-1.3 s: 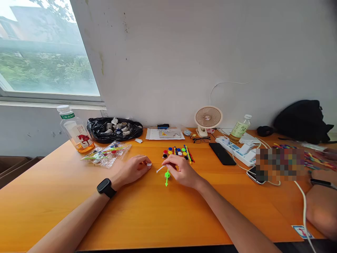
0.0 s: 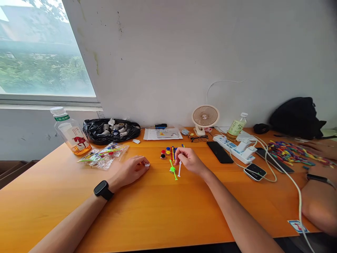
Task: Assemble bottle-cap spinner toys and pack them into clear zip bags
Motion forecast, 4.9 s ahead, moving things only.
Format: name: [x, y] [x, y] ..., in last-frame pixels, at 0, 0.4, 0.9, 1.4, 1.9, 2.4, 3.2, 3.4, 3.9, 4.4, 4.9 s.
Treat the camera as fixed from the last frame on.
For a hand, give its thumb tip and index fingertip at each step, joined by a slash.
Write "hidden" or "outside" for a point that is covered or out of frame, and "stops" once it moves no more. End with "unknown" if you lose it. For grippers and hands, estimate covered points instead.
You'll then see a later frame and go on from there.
green spinner toy: [173, 169] [173, 170] [182, 172] [202, 171] stops
white plastic stick: [180, 167] [184, 170] [182, 169] [181, 167] [180, 165] [167, 164] [166, 171] stops
white bottle cap: [147, 165] [152, 168] [167, 177] [168, 173] stops
left hand: [147, 166]/[148, 166] [151, 170]/[154, 170] [164, 181]/[170, 178] [168, 175]/[171, 172] [171, 181]/[170, 166] [165, 166]/[168, 165] [168, 172]/[170, 172] [168, 172]/[170, 172] [167, 173]/[170, 174] [169, 178]/[171, 173] [155, 155]/[157, 157]
right hand: [177, 157]/[176, 160] [174, 161]/[174, 160] [182, 175]/[183, 171] [200, 151]/[199, 155] [176, 155]/[170, 157] [173, 163]/[170, 164] [172, 170]/[172, 170] [172, 170]/[171, 170] [170, 170]/[171, 170] [172, 162]/[173, 162] [180, 156]/[183, 164]

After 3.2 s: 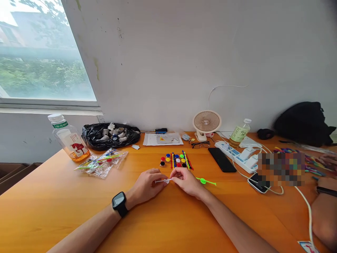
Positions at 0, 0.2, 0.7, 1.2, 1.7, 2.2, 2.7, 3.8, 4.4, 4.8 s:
left hand: [167, 182]/[169, 182] [167, 183]/[169, 182] [166, 183]/[169, 185] [168, 190]/[170, 183] [153, 164]/[156, 166] [153, 163]/[151, 170] [153, 164]/[152, 170] [154, 165]/[154, 170] stops
right hand: [171, 180]/[171, 180] [171, 180]/[170, 180] [169, 180]/[170, 180] [171, 172]/[172, 172] [180, 165]/[182, 174] [184, 165]/[189, 174] [178, 172]/[177, 180] [176, 170]/[177, 179] [174, 168]/[175, 177] [173, 169]/[172, 176]

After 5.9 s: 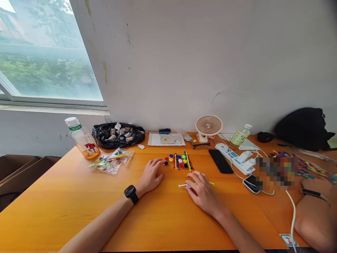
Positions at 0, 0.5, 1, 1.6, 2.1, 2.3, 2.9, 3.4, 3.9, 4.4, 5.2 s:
white plastic stick: [187, 186] [213, 185] stops
white bottle cap: [188, 186] [213, 185] stops
black bottle cap: [166, 163] [167, 169] [168, 174] [168, 175] [169, 176] [170, 178] [170, 179] [169, 182] [169, 182] [168, 180] [168, 179]
black plastic stick: hidden hidden [175, 161] [175, 161] [177, 174] [176, 173] [177, 178] [175, 179] [169, 182] [166, 180] [166, 178]
left hand: [163, 172]/[167, 163] [165, 174]/[170, 173] [167, 177]/[171, 174] [168, 178]/[172, 175] [168, 178]/[172, 177] [169, 180]/[173, 178] [171, 184]/[176, 177] [171, 188]/[172, 182] [170, 187]/[170, 183] [169, 184]/[170, 181] [168, 182]/[169, 180]
right hand: [189, 186]/[186, 186] [207, 186]/[204, 179] [180, 179]/[176, 171] [180, 180]/[177, 174] [179, 182]/[175, 174] [179, 181]/[174, 174] [181, 177]/[179, 178] [179, 180]/[179, 181] [174, 181]/[171, 180] [170, 177]/[170, 174] [169, 178]/[172, 172]

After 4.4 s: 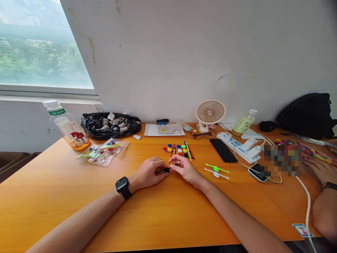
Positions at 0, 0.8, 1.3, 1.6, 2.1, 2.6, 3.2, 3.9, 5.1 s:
left hand: [167, 174]/[169, 171] [167, 172]/[168, 170] [169, 173]/[168, 173] [169, 173]/[168, 173] [169, 175]/[169, 172] [158, 157]/[161, 155] [154, 153]/[150, 160] [147, 152]/[147, 164] [143, 154]/[153, 150]
right hand: [168, 166]/[169, 163] [167, 168]/[170, 162] [167, 168]/[170, 163] [167, 168]/[170, 163] [172, 164]/[172, 162] [188, 150]/[181, 161] [188, 146]/[185, 154] [192, 153]/[191, 168] [197, 152]/[188, 146]

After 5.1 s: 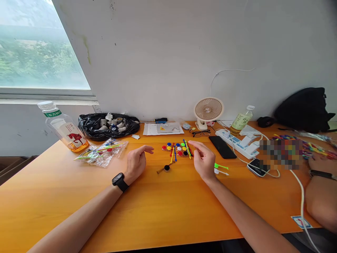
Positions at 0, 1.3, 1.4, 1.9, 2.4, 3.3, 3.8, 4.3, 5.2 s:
black plastic stick: [167, 167] [167, 167] [167, 167] [167, 167] [167, 167] hidden hidden hidden [214, 176]
yellow plastic stick: [173, 155] [173, 155] [173, 155] [173, 155] [173, 155] [173, 155] [172, 155] [168, 165] [170, 162]
left hand: [142, 153]/[152, 149] [149, 152]/[154, 152] [150, 150]/[155, 150] [156, 154]/[158, 154] [158, 157]/[159, 158] [158, 159]/[161, 160] [159, 159]/[161, 161] [164, 167]/[173, 162] [163, 164]/[168, 166]
right hand: [197, 149]/[187, 143] [196, 158]/[189, 156] [194, 157]/[187, 155] [176, 164]/[177, 170] [176, 164]/[174, 166] [178, 168]/[193, 174] [175, 168]/[171, 168] [172, 169]/[179, 175] [179, 162]/[179, 163]

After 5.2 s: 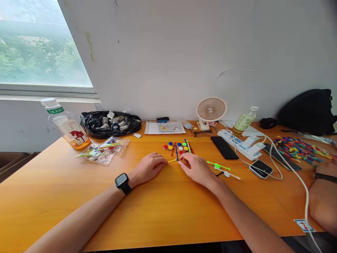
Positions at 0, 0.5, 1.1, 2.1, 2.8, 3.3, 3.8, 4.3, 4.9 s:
yellow plastic stick: [172, 162] [171, 166] [173, 165] [171, 166] [172, 141] [176, 151] [177, 152] [177, 152] [176, 168]
yellow bottle cap: [170, 148] [170, 148] [170, 148] [170, 148] [170, 148] [170, 148] [170, 148] [170, 148] [167, 167]
left hand: [164, 164]/[169, 165] [165, 164]/[168, 165] [167, 166]/[168, 168] [165, 167]/[164, 168] [155, 147]/[161, 158] [158, 150]/[162, 161] stops
right hand: [180, 161]/[181, 163] [178, 166]/[177, 168] [178, 166]/[177, 165] [179, 166]/[177, 168] [180, 160]/[172, 152] [178, 160]/[179, 160] [179, 160]/[180, 162] [178, 160]/[180, 162] [175, 162]/[189, 171]

